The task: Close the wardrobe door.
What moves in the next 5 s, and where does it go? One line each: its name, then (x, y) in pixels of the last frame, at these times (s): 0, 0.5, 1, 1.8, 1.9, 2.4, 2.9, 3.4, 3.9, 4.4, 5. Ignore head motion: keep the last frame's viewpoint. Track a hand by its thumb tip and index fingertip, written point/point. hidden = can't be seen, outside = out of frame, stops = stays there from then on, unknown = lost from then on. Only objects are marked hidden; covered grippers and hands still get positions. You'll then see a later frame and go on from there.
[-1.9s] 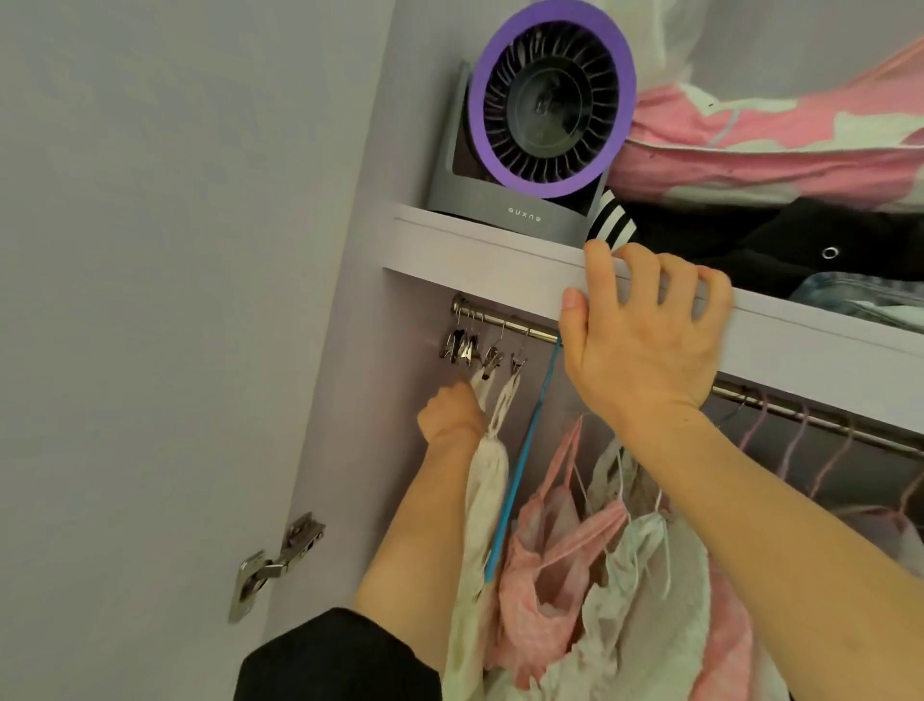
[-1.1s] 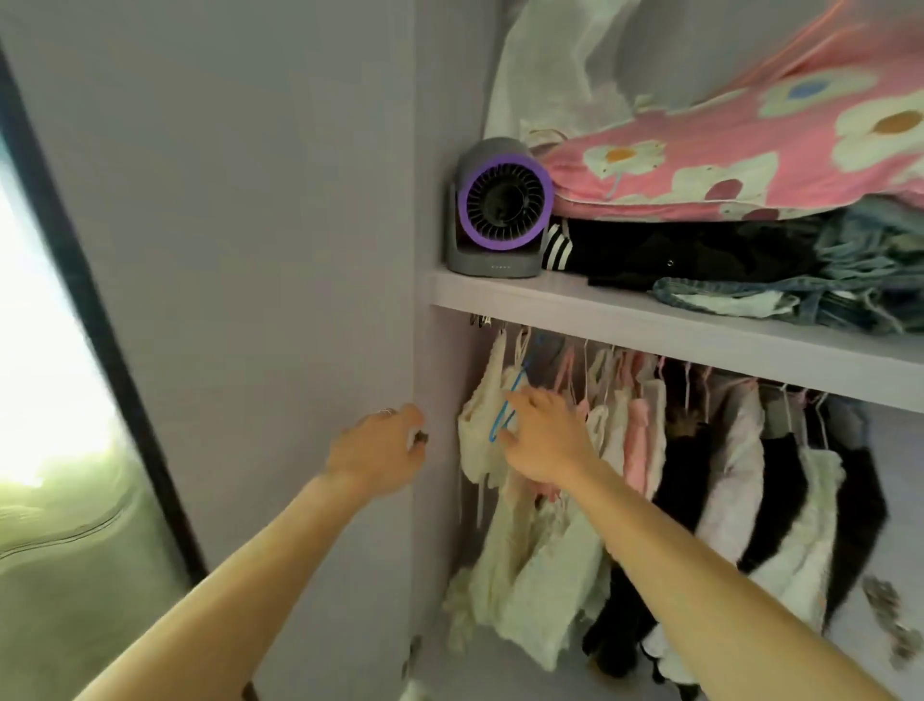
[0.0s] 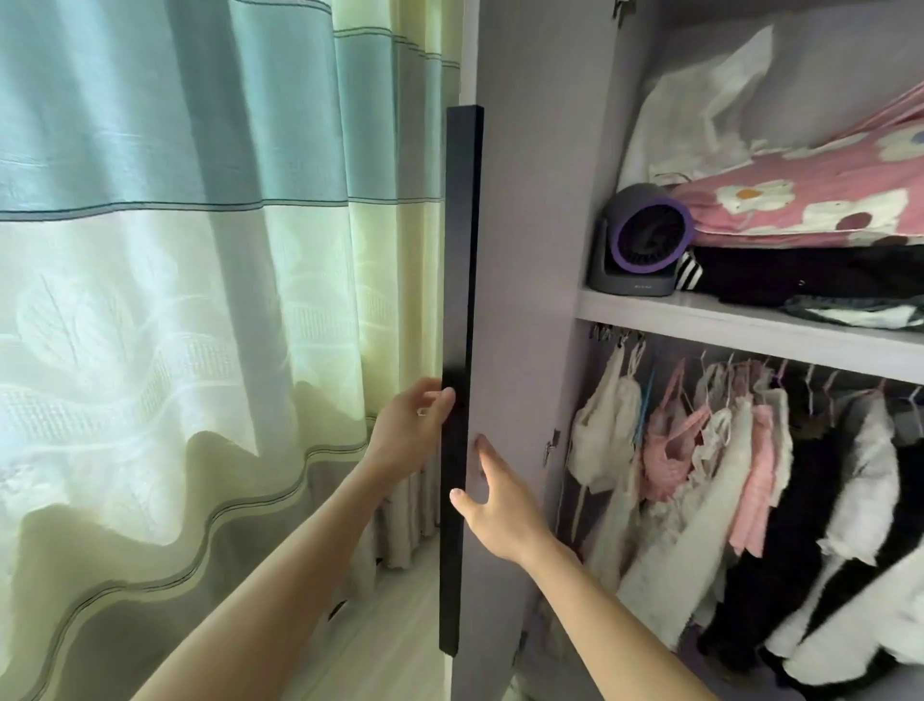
wardrobe door with long black handle: (513, 340) (573, 379) (683, 344) (695, 305) (694, 301) (683, 292) (796, 400) stops
left hand: (453, 388)/(450, 389) (564, 421)/(552, 428) (694, 425)/(719, 362) (720, 424)/(744, 347) (720, 423)/(742, 347) (717, 415)/(742, 342) (890, 529)/outside outside outside (897, 554)/(864, 555) (808, 455)/(770, 427)
right hand: (452, 483)/(481, 431) (530, 503)/(556, 456) (709, 488)/(714, 472) (772, 436)/(776, 433) (768, 431)/(791, 403) (769, 438)/(773, 436) outside outside outside outside (819, 380)/(886, 334)

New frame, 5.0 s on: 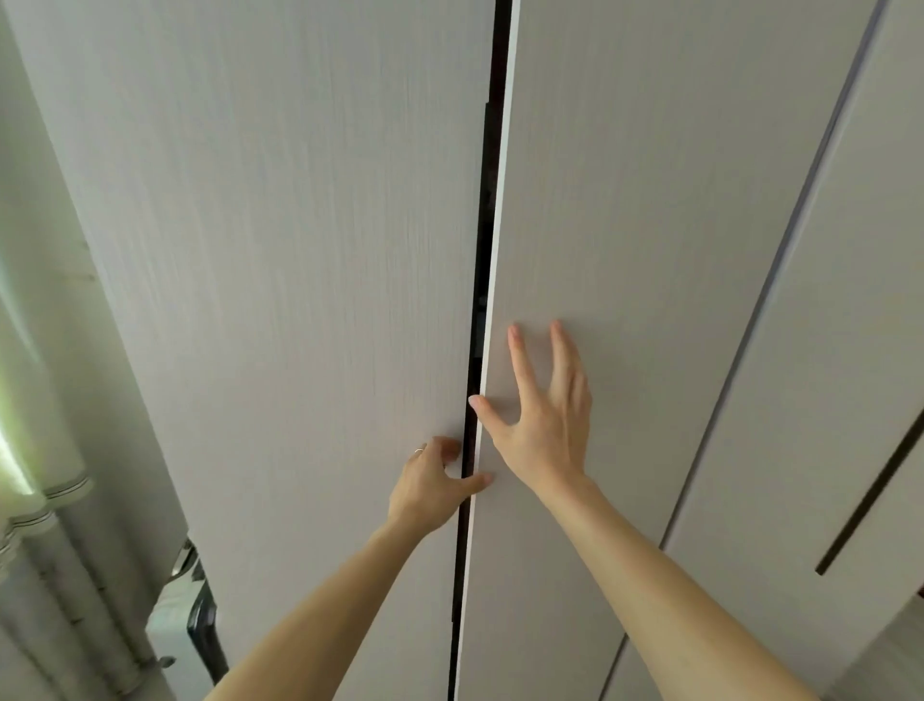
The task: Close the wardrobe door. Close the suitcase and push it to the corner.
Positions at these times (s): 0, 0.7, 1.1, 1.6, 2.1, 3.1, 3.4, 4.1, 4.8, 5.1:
plain wardrobe door without handle: (621, 318) (591, 367) (591, 367) (591, 367) (591, 367) hidden hidden hidden hidden hidden
left hand: (492, 473)/(457, 444) (463, 474)/(456, 450) (688, 635)/(683, 573) outside outside outside outside outside outside outside
right hand: (479, 394)/(522, 328) (521, 404)/(540, 357) outside/(819, 671) outside outside outside outside outside outside outside

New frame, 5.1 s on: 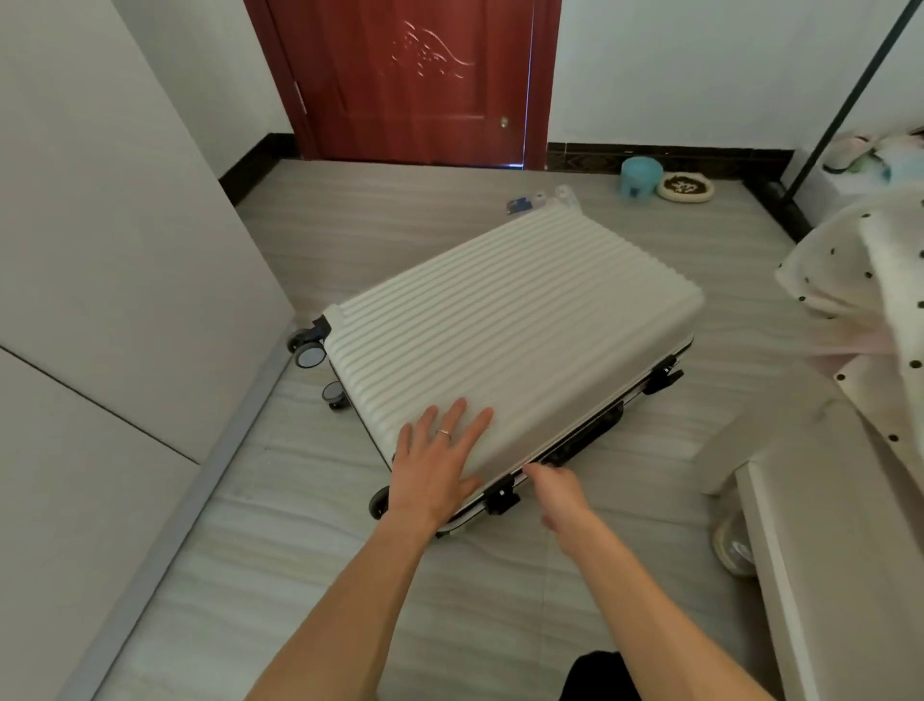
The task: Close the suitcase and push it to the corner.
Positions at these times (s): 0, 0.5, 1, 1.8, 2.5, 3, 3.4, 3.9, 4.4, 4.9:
white ribbed suitcase with stickers: (505, 354) (508, 356) (505, 356) (473, 395) (473, 408) (469, 405) (459, 396) (449, 306) (482, 351) (483, 361)
left hand: (482, 474)/(482, 402) (481, 475)/(482, 410) (482, 475)/(483, 410) (331, 511)/(357, 446) (553, 479)/(561, 418) (551, 478)/(559, 418) (568, 434)/(555, 409) (532, 324)/(528, 302) (597, 330)/(564, 292) (595, 333)/(561, 295)
right hand: (522, 466)/(527, 474) (506, 513)/(502, 513) (484, 530)/(499, 497) (561, 497)/(563, 501) (565, 524)/(570, 506) (567, 527)/(583, 502) (619, 487)/(615, 493) (667, 336)/(682, 360) (639, 370)/(636, 391) (637, 387)/(640, 403)

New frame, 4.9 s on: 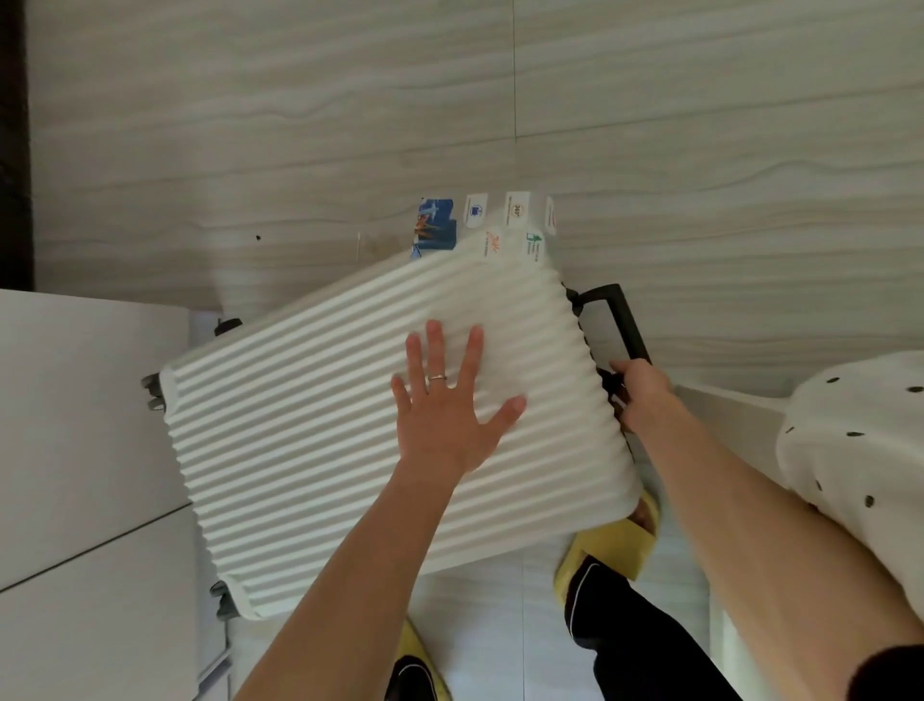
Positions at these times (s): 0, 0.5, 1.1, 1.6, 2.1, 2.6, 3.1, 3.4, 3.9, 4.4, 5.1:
white ribbed suitcase with stickers: (397, 426) (363, 507) outside outside outside outside outside outside outside outside outside
left hand: (522, 398)/(473, 329) (446, 492)/(367, 422) outside outside outside outside outside outside outside outside outside
right hand: (603, 364)/(610, 367) (590, 431)/(590, 454) outside outside outside outside outside outside outside outside outside

